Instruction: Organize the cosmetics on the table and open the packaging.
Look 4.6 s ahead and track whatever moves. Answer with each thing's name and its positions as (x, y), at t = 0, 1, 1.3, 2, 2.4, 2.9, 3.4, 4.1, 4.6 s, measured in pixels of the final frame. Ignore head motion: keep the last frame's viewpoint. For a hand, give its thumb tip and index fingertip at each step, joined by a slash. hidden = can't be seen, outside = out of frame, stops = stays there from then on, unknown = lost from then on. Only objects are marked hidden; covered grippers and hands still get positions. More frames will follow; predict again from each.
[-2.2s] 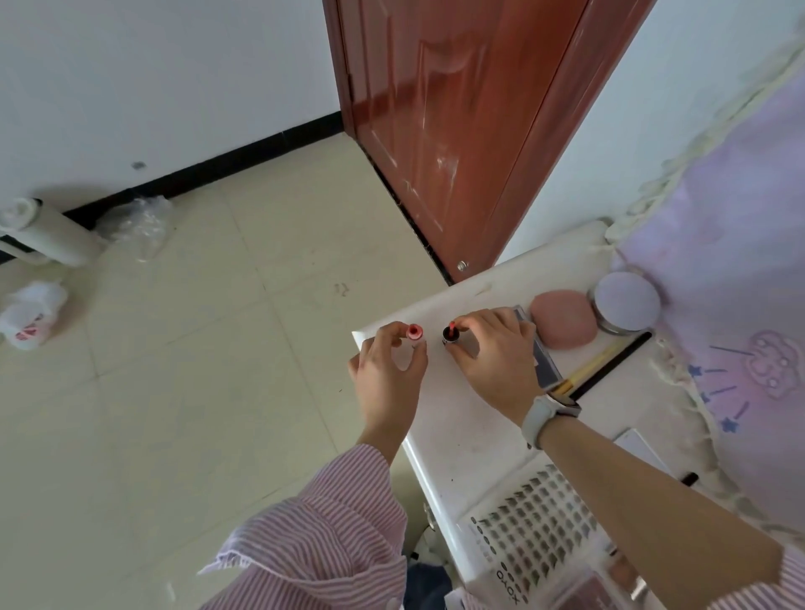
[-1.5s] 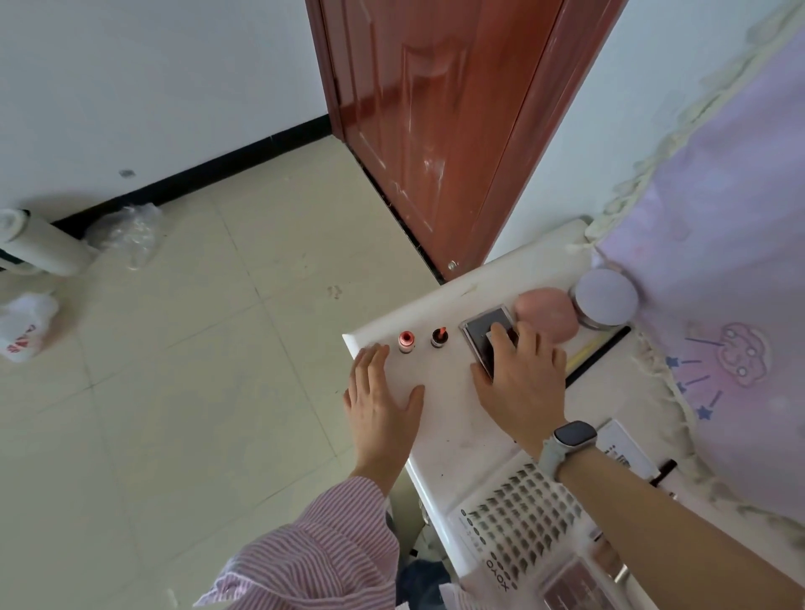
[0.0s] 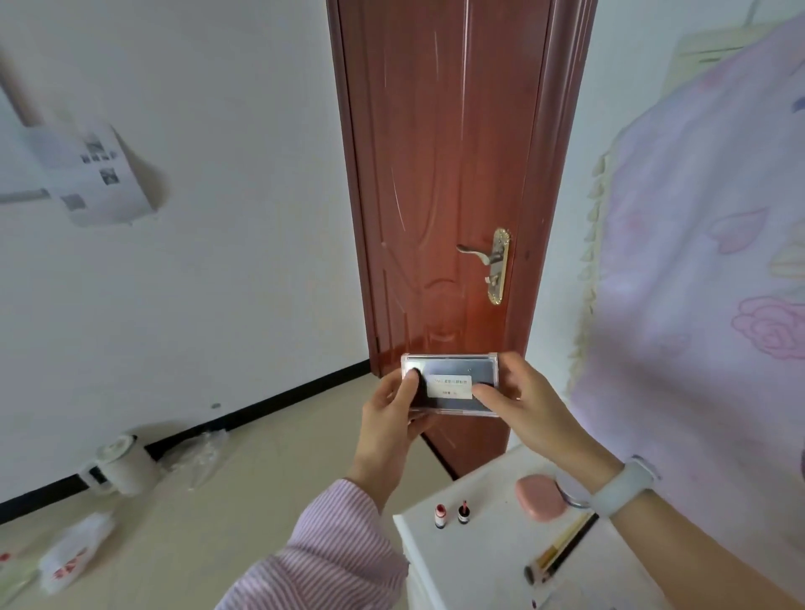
rectangular silver powder compact: (449, 384) (429, 395) (417, 385) (455, 415) (490, 552) (473, 568) (479, 557) stops
pink rounded compact: (540, 497) (540, 497) (540, 497) (540, 497) (540, 497) (540, 497) (527, 496) (490, 419) (459, 335)
left hand: (416, 373)/(430, 371) (397, 348)/(445, 363) (394, 345)/(430, 355) (415, 391)/(468, 406) (454, 538)/(459, 542) (455, 582)/(445, 574) (431, 553)/(413, 533) (433, 435)/(444, 434) (445, 311)/(468, 300)
right hand: (472, 383)/(472, 366) (442, 382)/(420, 352) (438, 385)/(421, 375) (487, 386)/(491, 399) (509, 519)/(523, 540) (499, 545)/(499, 559) (547, 505)/(522, 470) (482, 445)/(482, 392) (455, 376)/(431, 283)

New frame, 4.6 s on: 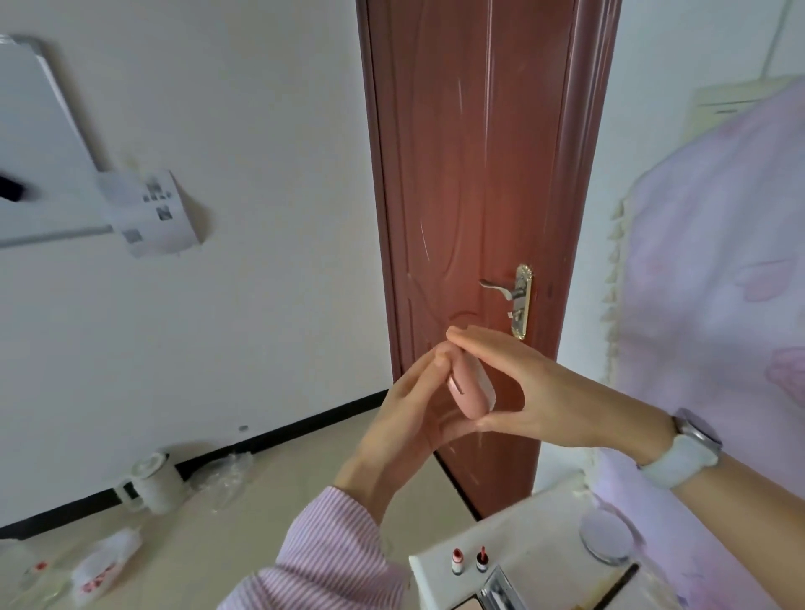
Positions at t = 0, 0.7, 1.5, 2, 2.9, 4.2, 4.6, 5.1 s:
pink rounded compact: (468, 381) (454, 384) (535, 513) (525, 539) stops
round loose powder jar: (606, 538) (606, 538) (606, 538) (606, 538) (577, 475) (436, 428) (450, 427) (457, 451)
round silver jar lid: (608, 533) (608, 533) (608, 533) (608, 533) (582, 476) (450, 420) (461, 420) (483, 425)
left hand: (455, 356)/(479, 345) (443, 371)/(458, 368) (450, 517)/(458, 524) (439, 584)/(427, 547) (431, 512)/(427, 491) (413, 392)/(472, 415) (424, 392)/(464, 410) (440, 418)/(492, 446)
right hand: (465, 420)/(442, 329) (476, 370)/(448, 360) (570, 490)/(559, 474) (551, 515)/(546, 503) (565, 485)/(565, 450) (437, 440)/(418, 374) (438, 421)/(434, 357) (473, 455)/(443, 381)

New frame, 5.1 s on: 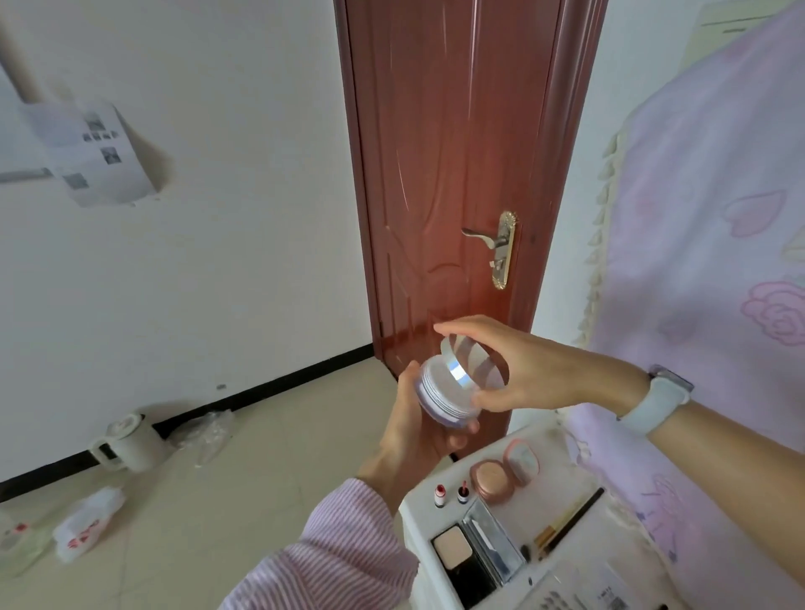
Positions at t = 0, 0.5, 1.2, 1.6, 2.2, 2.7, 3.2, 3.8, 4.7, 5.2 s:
round loose powder jar: (445, 392) (472, 447) (501, 472) (525, 487) (586, 494) (584, 485) stops
round silver jar lid: (472, 366) (567, 433) (549, 452) stops
gold-handled makeup brush: (551, 529) (551, 529) (551, 529) (551, 529) (551, 529) (551, 529) (563, 543) (537, 528) stops
long black makeup pencil: (572, 522) (572, 522) (572, 522) (572, 522) (572, 522) (572, 522) (572, 522) (572, 522) (571, 540) (593, 526)
left hand: (427, 362)/(480, 386) (472, 438)/(469, 442) (500, 461)/(487, 460) (522, 482)/(513, 474) (539, 479)/(531, 468) (510, 482)/(511, 470) (489, 490)/(491, 483) (484, 519)/(486, 511) (521, 544)/(505, 549) (471, 535)/(487, 549)
right hand: (463, 394)/(432, 323) (578, 443)/(566, 432) (578, 469)/(575, 467) (593, 559)/(585, 544) (602, 492)/(596, 493) (611, 502)/(607, 503) (620, 577)/(591, 554) (597, 581)/(576, 554) (555, 553)/(542, 547) (599, 520)/(598, 525)

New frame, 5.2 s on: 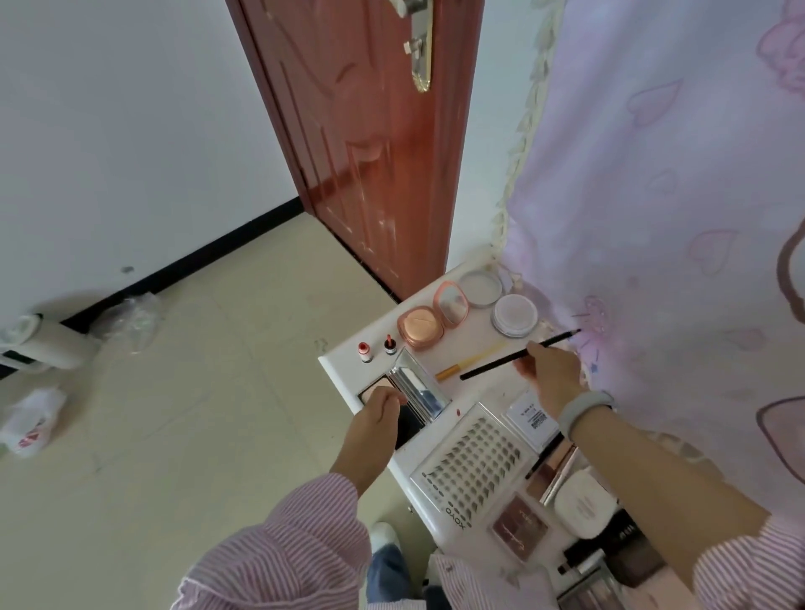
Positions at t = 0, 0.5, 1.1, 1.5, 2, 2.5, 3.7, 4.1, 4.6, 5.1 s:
long black makeup pencil: (519, 355) (479, 364) stops
clear false eyelash case: (472, 468) (472, 468) (472, 468) (462, 467) (447, 479) (347, 527) hidden outside outside (451, 588)
left hand: (390, 391)/(408, 399) (433, 386)/(426, 390) (469, 415)/(457, 400) (431, 468)/(415, 441) (413, 479)/(409, 470) (264, 565)/(309, 524) unknown
right hand: (526, 348)/(525, 353) (493, 364)/(494, 371) (509, 370)/(513, 381) (479, 435)/(485, 399) (457, 444)/(461, 407) (390, 452)/(380, 433) outside outside outside (457, 599)/(431, 507)

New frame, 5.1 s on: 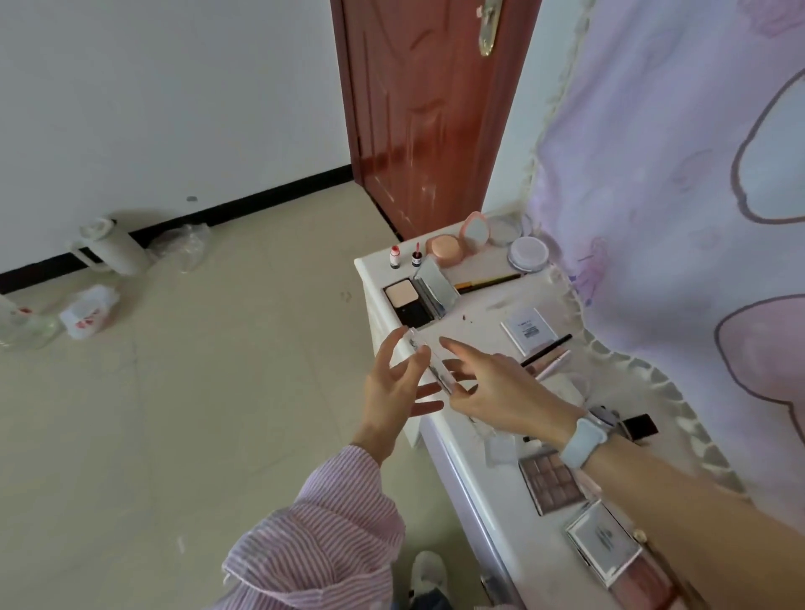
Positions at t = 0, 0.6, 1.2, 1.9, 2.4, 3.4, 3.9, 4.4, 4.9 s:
clear false eyelash case: (439, 372) (415, 359) (442, 369) (457, 375) stops
small white eyeshadow palette: (530, 331) (530, 331) (530, 331) (532, 321) (542, 286) (466, 237) (469, 253) (495, 291) (548, 253)
left hand: (429, 346)/(415, 326) (376, 346)/(393, 343) (402, 357)/(399, 353) (459, 420)/(429, 353) (477, 342)/(456, 314) (467, 231)/(477, 212) (473, 221)/(494, 242) (486, 260)/(507, 283) (501, 266)/(497, 260)
right hand: (441, 384)/(433, 328) (497, 327)/(485, 314) (542, 318)/(531, 319) (524, 335)/(540, 307) (522, 303)/(544, 250) (483, 276)/(483, 253) (490, 269)/(481, 257) (531, 279)/(518, 268) (598, 252)/(586, 252)

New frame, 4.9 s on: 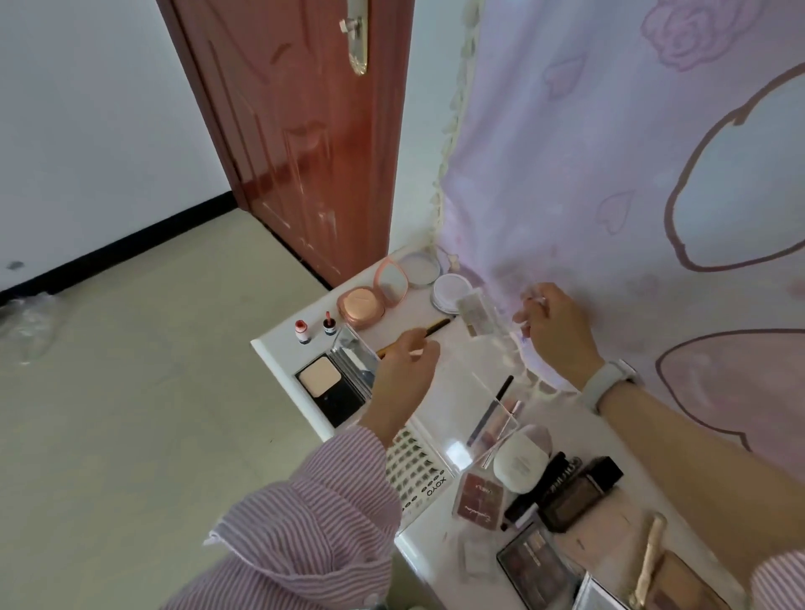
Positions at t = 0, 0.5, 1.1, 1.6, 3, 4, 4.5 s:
small white eyeshadow palette: (482, 313) (474, 344) (477, 343) (469, 342) (473, 336) (478, 342) (478, 342)
short black eyeliner pen: (491, 410) (491, 410) (491, 410) (491, 410) (491, 410) (460, 401) (504, 387)
left hand: (433, 338)/(426, 325) (453, 396)/(463, 359) (454, 391)/(461, 360) (449, 390)/(451, 371) (456, 322)/(444, 320) (446, 365)/(446, 357) (494, 393)/(488, 372)
right hand: (532, 300)/(519, 301) (513, 317)/(511, 324) (513, 398)/(502, 385) (467, 356)/(480, 332) (516, 325)/(509, 317) (513, 399)/(499, 390) (531, 393)/(517, 384)

